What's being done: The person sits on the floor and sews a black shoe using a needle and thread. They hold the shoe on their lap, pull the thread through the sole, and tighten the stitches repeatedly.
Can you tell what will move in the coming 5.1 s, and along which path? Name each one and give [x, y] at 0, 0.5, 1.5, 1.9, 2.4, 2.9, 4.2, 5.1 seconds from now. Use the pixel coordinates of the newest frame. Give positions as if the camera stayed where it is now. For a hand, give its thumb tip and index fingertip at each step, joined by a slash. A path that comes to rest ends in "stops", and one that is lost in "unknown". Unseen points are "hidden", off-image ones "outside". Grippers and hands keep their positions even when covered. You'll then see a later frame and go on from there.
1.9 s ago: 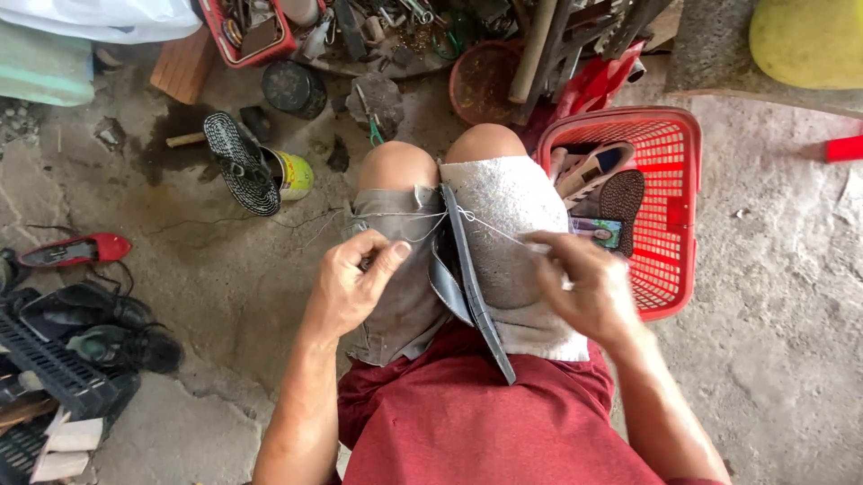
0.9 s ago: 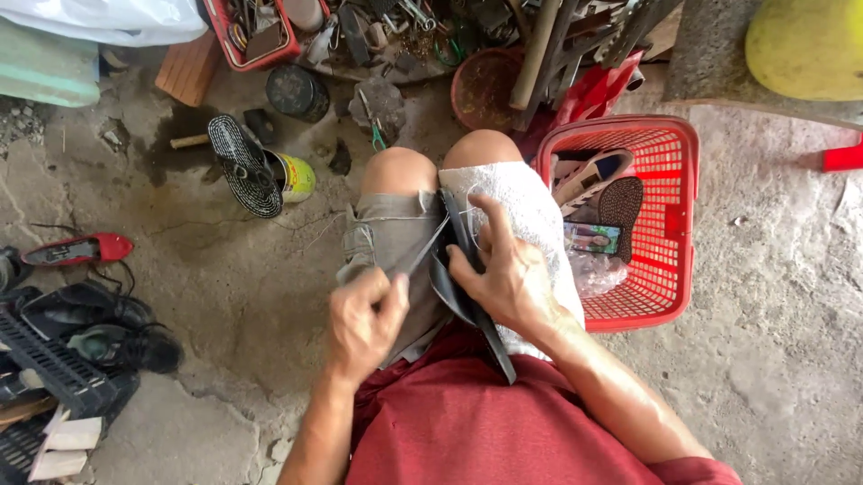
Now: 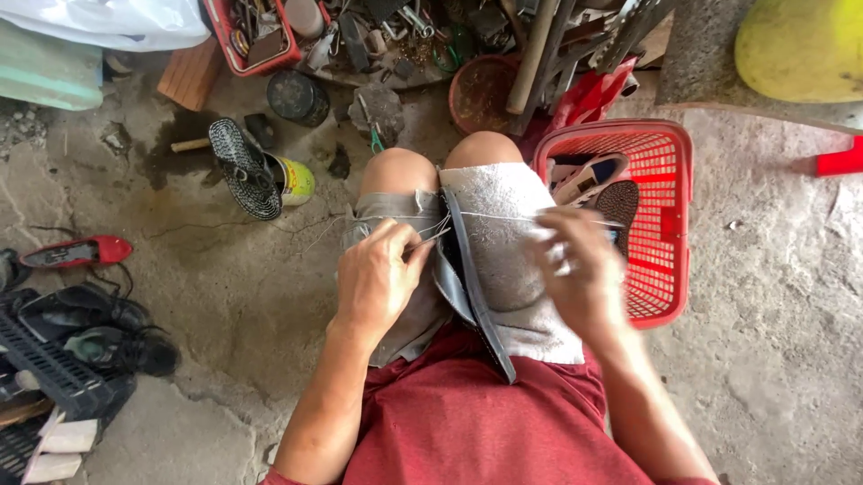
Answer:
black flip-flop sandal: [471, 283] [471, 282] [469, 286] [469, 286] [469, 286] [470, 283] [494, 270] [448, 263]
wooden-handled sewing awl needle: [423, 241] [444, 240] [164, 374] [267, 330] [429, 261] [430, 225] [485, 227] [445, 218]
white sewing thread: [458, 216] [441, 213] [362, 253] [402, 238] [445, 222] [427, 224] [449, 219] [449, 219]
left hand: [430, 248]/[414, 252] [438, 242]/[445, 229] [143, 339]/[147, 355] [292, 260]/[292, 250] [424, 243]/[445, 228] [423, 250]/[431, 215] [457, 254]/[484, 229] [412, 234]/[443, 223]
right hand: [530, 246]/[533, 221] [473, 256]/[472, 250] [598, 212]/[609, 248] [548, 232]/[534, 234] [491, 253]/[483, 244] [472, 256]/[477, 240] [509, 246]/[504, 238] [450, 248]/[459, 230]

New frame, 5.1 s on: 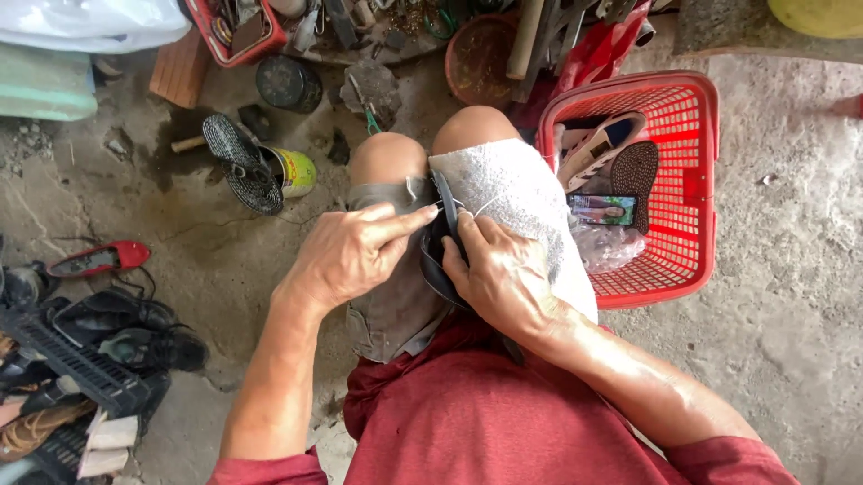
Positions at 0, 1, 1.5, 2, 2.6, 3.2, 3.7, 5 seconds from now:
black flip-flop sandal: [448, 253] [456, 276] [455, 278] [455, 277] [458, 277] [474, 270] [476, 269] [458, 279]
wooden-handled sewing awl needle: [440, 206] [433, 210] [427, 215] [430, 220] [311, 245] [438, 216] [448, 213] [433, 213]
white sewing thread: [480, 206] [447, 209] [440, 206] [450, 216] [392, 218] [410, 211] [410, 211] [466, 229]
left hand: [406, 227]/[438, 213] [421, 222]/[429, 218] [421, 226]/[428, 223] [430, 228]/[425, 216] [316, 254]/[315, 258] [407, 247]/[436, 217] [416, 236]/[452, 207] [422, 225]/[423, 222]
right hand: [448, 239]/[457, 218] [466, 235]/[463, 229] [447, 215]/[437, 203] [461, 226]/[445, 186] [463, 224]/[466, 173] [464, 235]/[471, 228] [478, 229]/[474, 220] [468, 259]/[463, 256]

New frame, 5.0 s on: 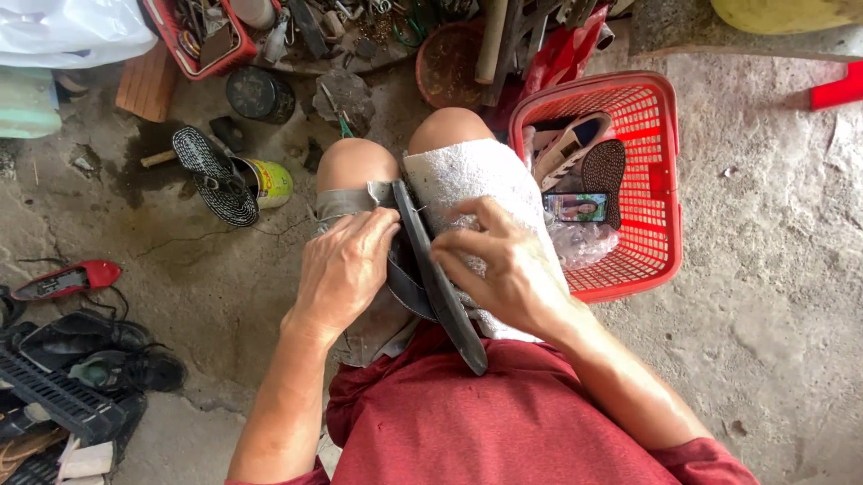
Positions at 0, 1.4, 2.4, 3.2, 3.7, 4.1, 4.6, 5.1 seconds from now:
wooden-handled sewing awl needle: [407, 214] [300, 264] [362, 256] [399, 228] [221, 333] [139, 406] [338, 254] [369, 244]
white sewing thread: [438, 226] [363, 231] [387, 223] [405, 212] [343, 238] [336, 250] [413, 207] [410, 206]
left hand: [396, 226]/[398, 223] [338, 258]/[293, 282] [382, 238]/[372, 270] [391, 216]/[386, 204] [195, 299]/[199, 328] [107, 378]/[111, 383] [355, 247]/[353, 219] [387, 230]/[405, 214]
right hand: [442, 256]/[437, 254] [443, 229]/[428, 216] [411, 257]/[423, 220] [440, 248]/[444, 228] [516, 215]/[513, 218] [467, 218]/[461, 197] [551, 188]/[557, 168] [440, 223]/[446, 229]

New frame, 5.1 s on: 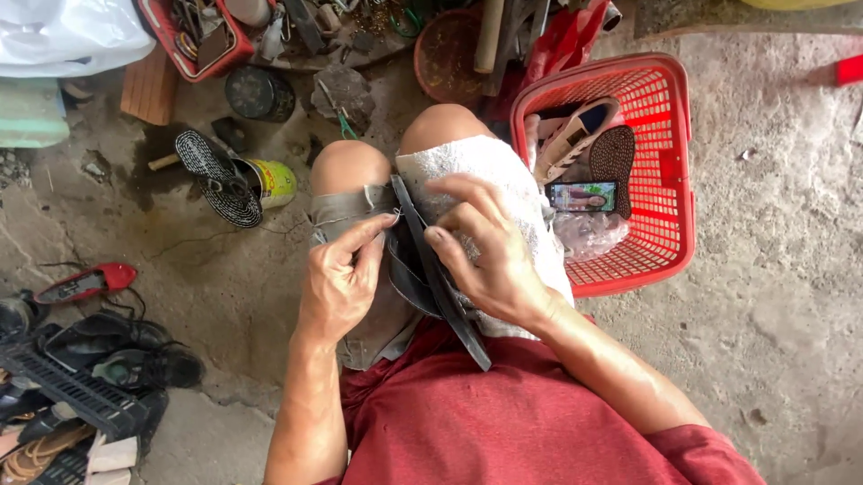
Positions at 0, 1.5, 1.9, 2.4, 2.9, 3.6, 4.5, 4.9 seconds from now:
black flip-flop sandal: [431, 272] [468, 270] [489, 267] [486, 265] [438, 255] [418, 257] [439, 297] [431, 287]
wooden-handled sewing awl needle: [361, 251] [366, 266] [453, 235] [455, 234] [421, 235] [417, 224] [398, 238] [399, 233]
white sewing thread: [398, 213] [405, 226] [392, 235] [392, 235] [392, 235] [392, 235] [426, 248] [418, 229]
left hand: [379, 235]/[398, 218] [373, 273]/[376, 232] [427, 271]/[451, 245] [426, 270]/[457, 238] [391, 265]/[420, 242] [391, 244]/[419, 225] [393, 238]/[395, 241] [394, 239]/[397, 239]
right hand: [430, 229]/[437, 235] [468, 234]/[464, 231] [493, 239]/[481, 231] [491, 240]/[478, 226] [446, 264]/[446, 239] [422, 260]/[426, 237] [423, 275]/[409, 278] [431, 232]/[417, 224]

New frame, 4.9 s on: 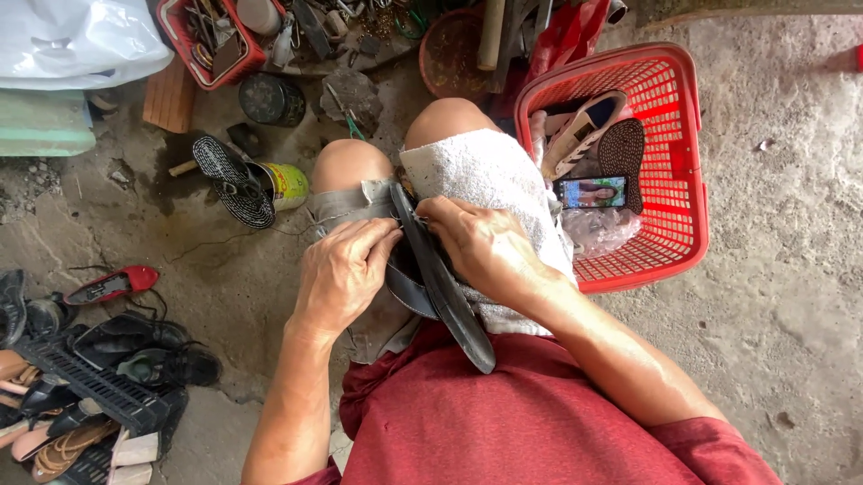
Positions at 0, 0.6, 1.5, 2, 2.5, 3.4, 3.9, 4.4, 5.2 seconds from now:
wooden-handled sewing awl needle: [402, 225] [381, 234] [389, 234] [392, 258] [390, 231] [169, 371] [281, 320] [400, 266] [320, 260]
white sewing thread: [418, 218] [386, 229] [411, 221] [395, 242] [400, 219] [338, 259] [392, 225] [425, 223] [425, 220]
left hand: [397, 231]/[400, 232] [402, 237]/[358, 237] [384, 244]/[391, 219] [392, 257]/[391, 290] [386, 228]/[373, 226] [116, 342]/[134, 378] [297, 264]/[294, 249] [394, 242]/[414, 229] [334, 257]/[336, 228]
right hand: [433, 224]/[420, 216] [438, 228]/[414, 180] [461, 259]/[443, 233] [412, 253]/[422, 223] [424, 252]/[434, 220] [446, 249]/[479, 253] [448, 236]/[440, 214] [458, 247]/[452, 237] [482, 230]/[502, 226]

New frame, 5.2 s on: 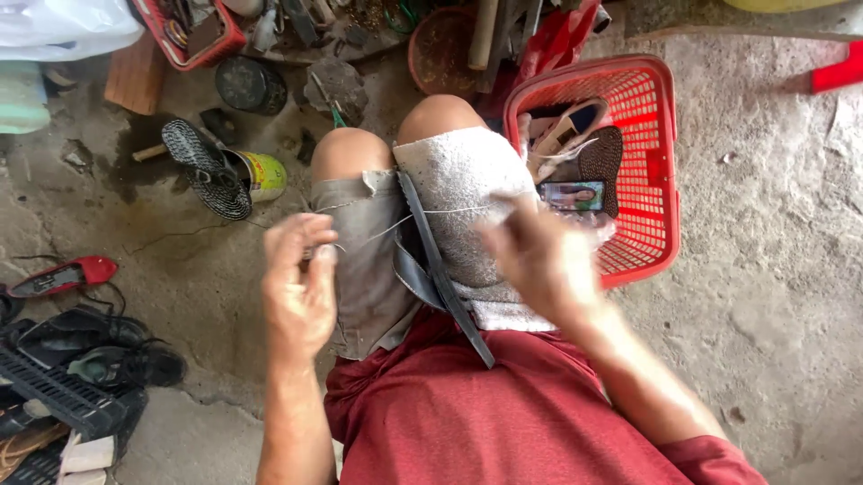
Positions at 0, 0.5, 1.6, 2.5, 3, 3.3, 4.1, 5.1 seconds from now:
black flip-flop sandal: [434, 269] [451, 264] [442, 260] [423, 270] [422, 274] [425, 272] [424, 266] [436, 263]
wooden-handled sewing awl needle: [310, 251] [401, 226] [423, 229] [396, 228] [390, 230] [392, 226] [330, 263] [372, 230]
white sewing thread: [421, 213] [406, 220] [388, 224] [388, 224] [421, 226] [418, 220] [383, 226] [396, 216]
left hand: [324, 248]/[328, 217] [378, 271]/[393, 238] [403, 271]/[427, 236] [376, 238]/[398, 227] [398, 238]/[391, 235] [404, 235]/[394, 231] [360, 257]/[335, 266] [364, 216]/[374, 210]
right hand: [478, 225]/[497, 221] [449, 250]/[463, 250] [447, 249]/[450, 240] [424, 247]/[426, 223] [448, 253]/[437, 253] [434, 233]/[417, 212] [466, 252]/[440, 255] [434, 247]/[438, 215]

